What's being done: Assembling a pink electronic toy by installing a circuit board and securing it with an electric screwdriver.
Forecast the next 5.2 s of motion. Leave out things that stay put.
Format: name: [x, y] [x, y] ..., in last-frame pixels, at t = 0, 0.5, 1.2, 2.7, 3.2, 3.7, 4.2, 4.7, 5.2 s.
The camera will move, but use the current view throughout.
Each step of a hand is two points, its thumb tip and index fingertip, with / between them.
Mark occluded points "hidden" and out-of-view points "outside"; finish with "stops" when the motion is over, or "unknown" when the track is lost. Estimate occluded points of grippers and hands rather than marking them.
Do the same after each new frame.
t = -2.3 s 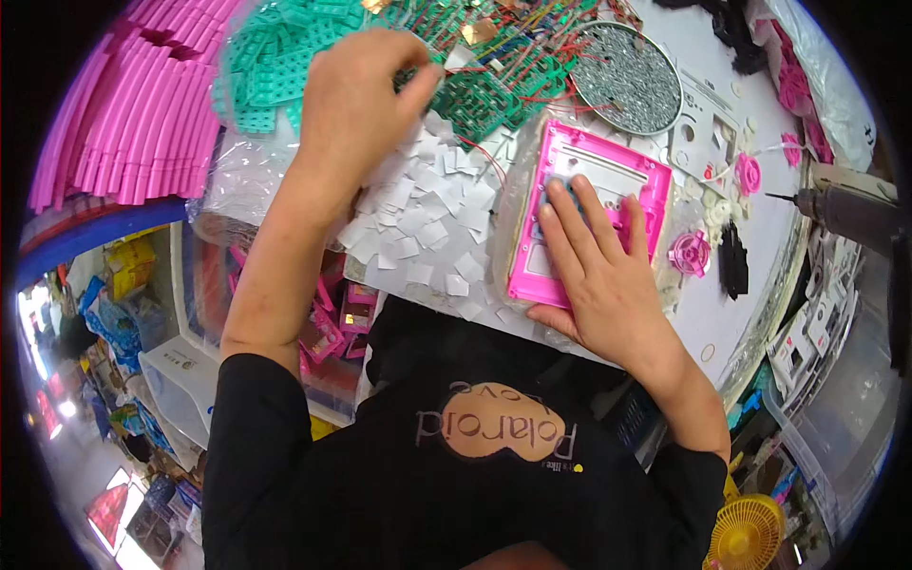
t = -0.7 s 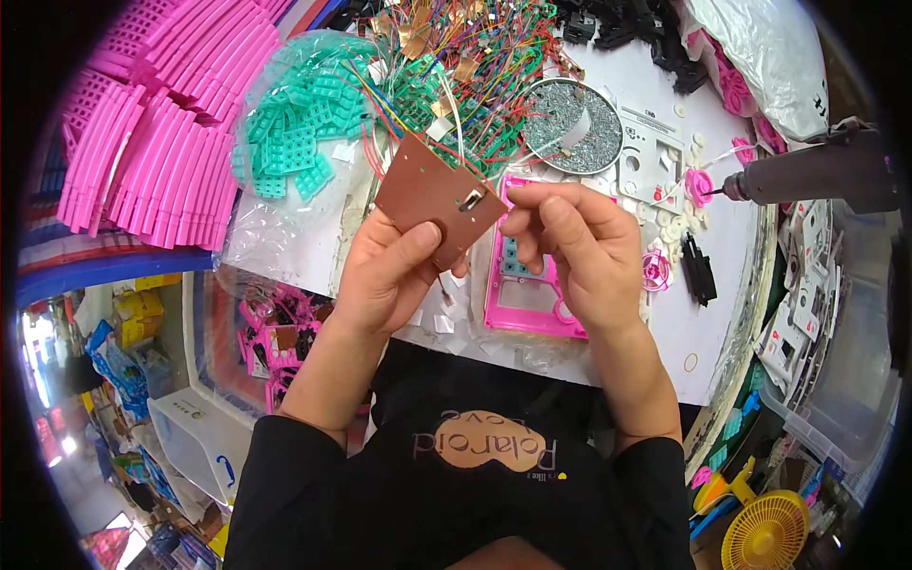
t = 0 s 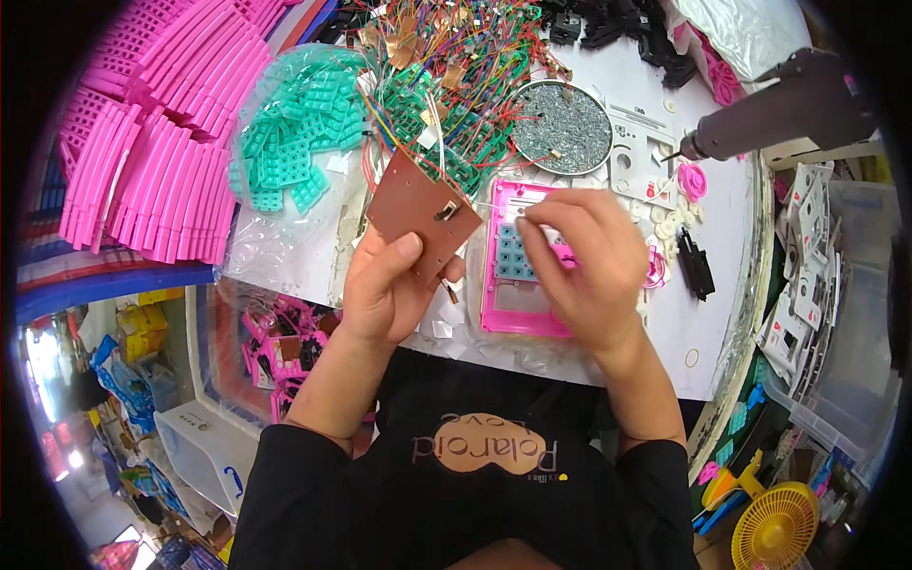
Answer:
brown circuit board with wires: [423, 214] [454, 257] [552, 400] [515, 255] [526, 252] stops
dark gray electric screwdriver: [777, 114] [777, 114] [777, 114] [777, 114] [789, 155] [729, 143] [721, 252] [667, 319] [678, 325]
left hand: [404, 231]/[427, 186] [444, 275]/[475, 231] [519, 410]/[518, 392] [498, 331]/[517, 272] [566, 134]/[564, 120] [577, 111]/[561, 105] [543, 285]/[550, 275] [528, 316]/[532, 308] [533, 330]/[534, 316]
right hand: [523, 222]/[534, 212] [493, 227]/[475, 224] [589, 437]/[595, 347] [532, 313]/[527, 253] [806, 139]/[807, 113] [719, 109]/[688, 78] [754, 275]/[711, 183] [721, 427]/[723, 328] [738, 412]/[721, 315]

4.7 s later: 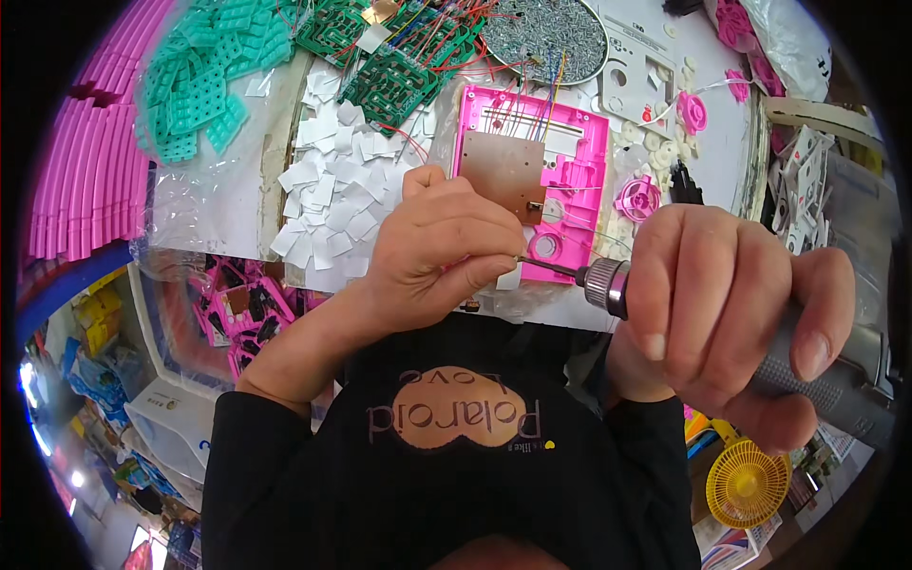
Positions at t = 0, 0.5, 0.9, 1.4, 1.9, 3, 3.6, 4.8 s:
dark gray electric screwdriver: [770, 349] [770, 347] [767, 193] [721, 172] [768, 267] [754, 260] [745, 230] [703, 39]
left hand: [509, 261]/[514, 251] [516, 280]/[517, 262] [485, 223]/[480, 220] [486, 226]/[484, 217] [514, 212]/[521, 203] [477, 167]/[488, 160] [479, 207]/[468, 188] [442, 284]/[448, 254]
right hand: [779, 476]/[812, 359] [795, 454]/[808, 338] [696, 185]/[668, 99] [567, 138]/[579, 113] [744, 314]/[698, 196] [665, 335]/[612, 184] [642, 250]/[579, 117] [686, 205]/[722, 169]

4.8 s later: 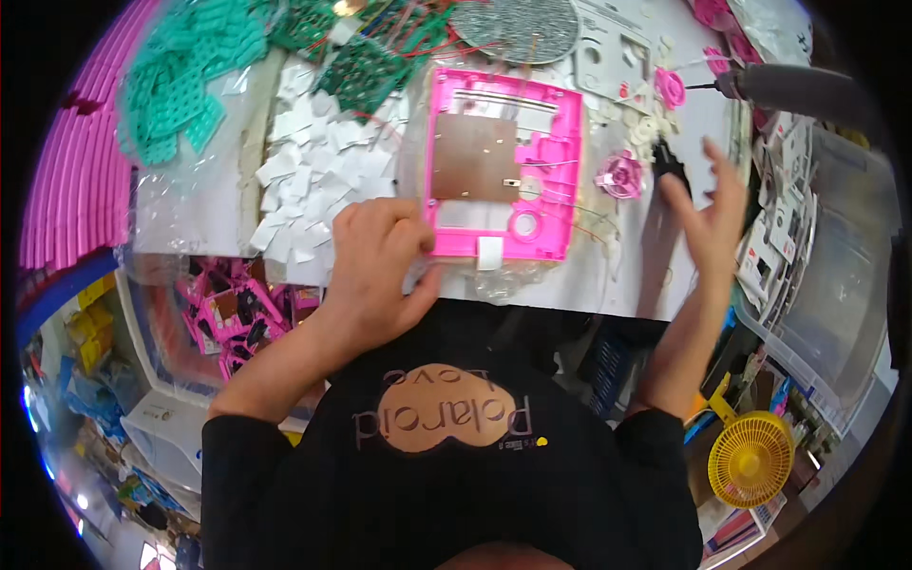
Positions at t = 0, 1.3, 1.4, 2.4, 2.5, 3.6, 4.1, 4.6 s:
left hand: [423, 270]/[426, 238] [436, 282]/[442, 252] [445, 285]/[454, 252] [451, 211]/[449, 198] [451, 211]/[448, 200] [456, 211]/[460, 209] [460, 192]/[466, 196] [464, 201]/[473, 184]
right hand: [668, 179]/[703, 142] [655, 193]/[677, 161] [655, 192]/[676, 160] [478, 205]/[485, 195] [479, 204]/[486, 195] [490, 204]/[495, 191] [477, 227]/[483, 211] [478, 233]/[471, 217]

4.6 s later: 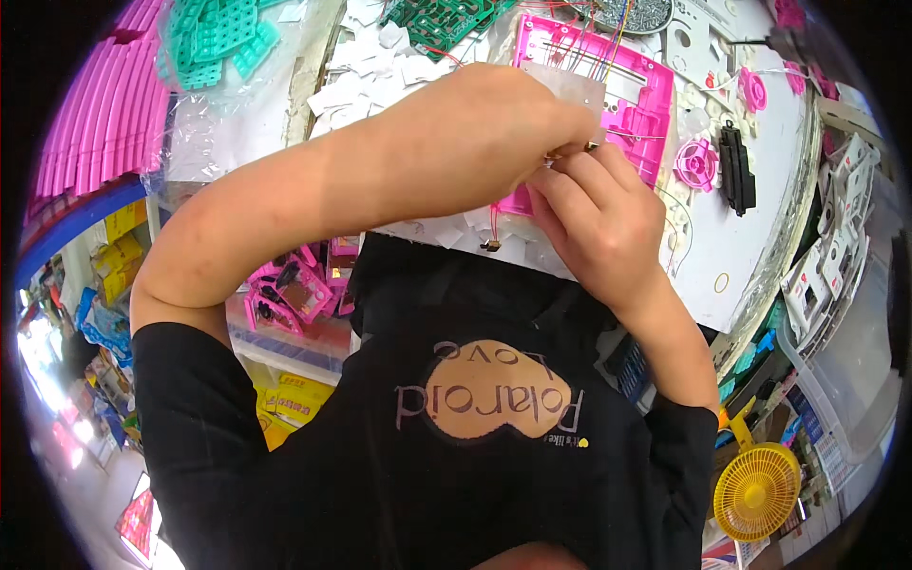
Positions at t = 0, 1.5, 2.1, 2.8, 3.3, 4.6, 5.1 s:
left hand: [539, 158]/[552, 141] [545, 172]/[554, 174] [524, 180]/[543, 168] [481, 212]/[514, 182] [477, 215]/[512, 183] [558, 7]/outside [593, 35]/[594, 19]
right hand: [548, 196]/[544, 177] [596, 218]/[590, 175] [625, 205]/[625, 181] [614, 241]/[619, 222] [602, 239]/[614, 224] [586, 63]/[597, 69] [633, 60]/[617, 23]

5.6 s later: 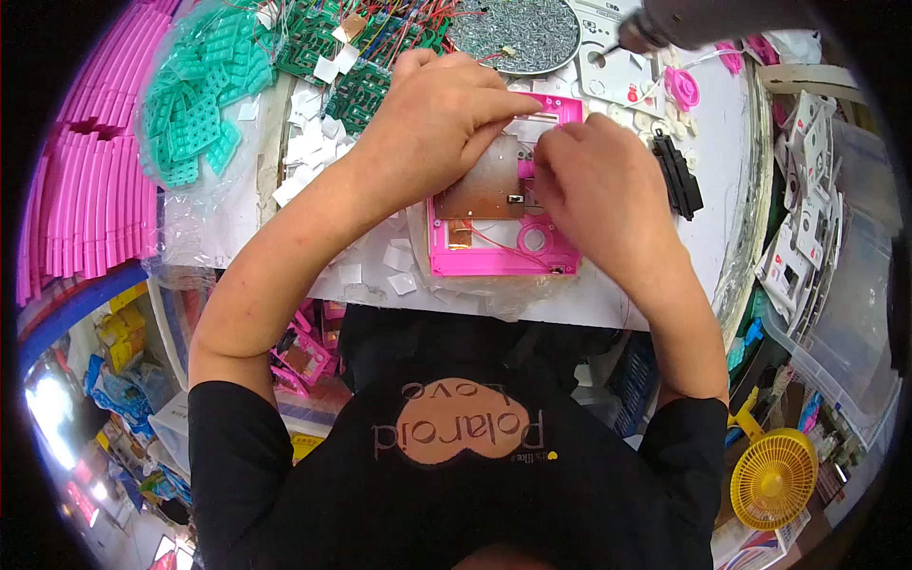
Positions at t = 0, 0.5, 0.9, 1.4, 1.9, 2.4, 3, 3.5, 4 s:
black plastic mechanism block: [678, 177] [678, 177] [678, 177] [678, 177] [678, 177] [678, 177] [678, 177] [675, 172] [561, 179]
left hand: [506, 125]/[518, 106] [513, 145]/[515, 135] [529, 161]/[525, 151] [522, 136]/[507, 127] [533, 143]/[530, 129] [521, 133]/[519, 128] [525, 135]/[518, 125] [478, 74]/[459, 63] [468, 112]/[462, 107]
right hand: [544, 172]/[558, 166] [534, 201]/[544, 196] [552, 195]/[563, 191] [552, 158]/[550, 145] [554, 183]/[539, 157] [553, 192]/[536, 161] [549, 200]/[533, 152] [669, 179]/[687, 139] [577, 202]/[572, 139]

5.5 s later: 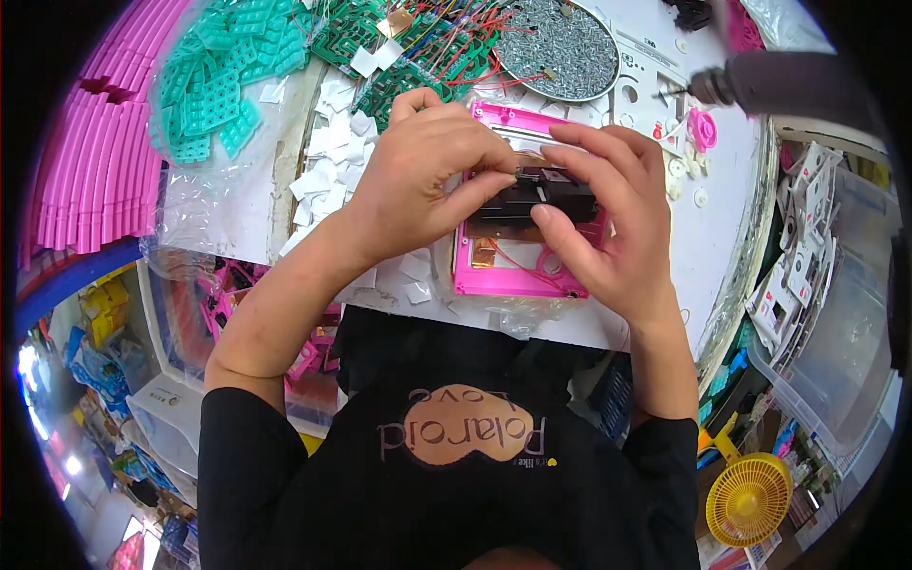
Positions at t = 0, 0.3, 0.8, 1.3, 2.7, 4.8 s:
left hand: [497, 180]/[503, 172] [494, 180]/[505, 174] [494, 180]/[511, 170] [490, 172]/[500, 168] [481, 186]/[506, 171] [577, 48]/[553, 46]
right hand: [542, 212]/[553, 156] [533, 231]/[537, 159] [562, 233]/[562, 169] [541, 239]/[535, 164] [544, 227]/[538, 180] unknown

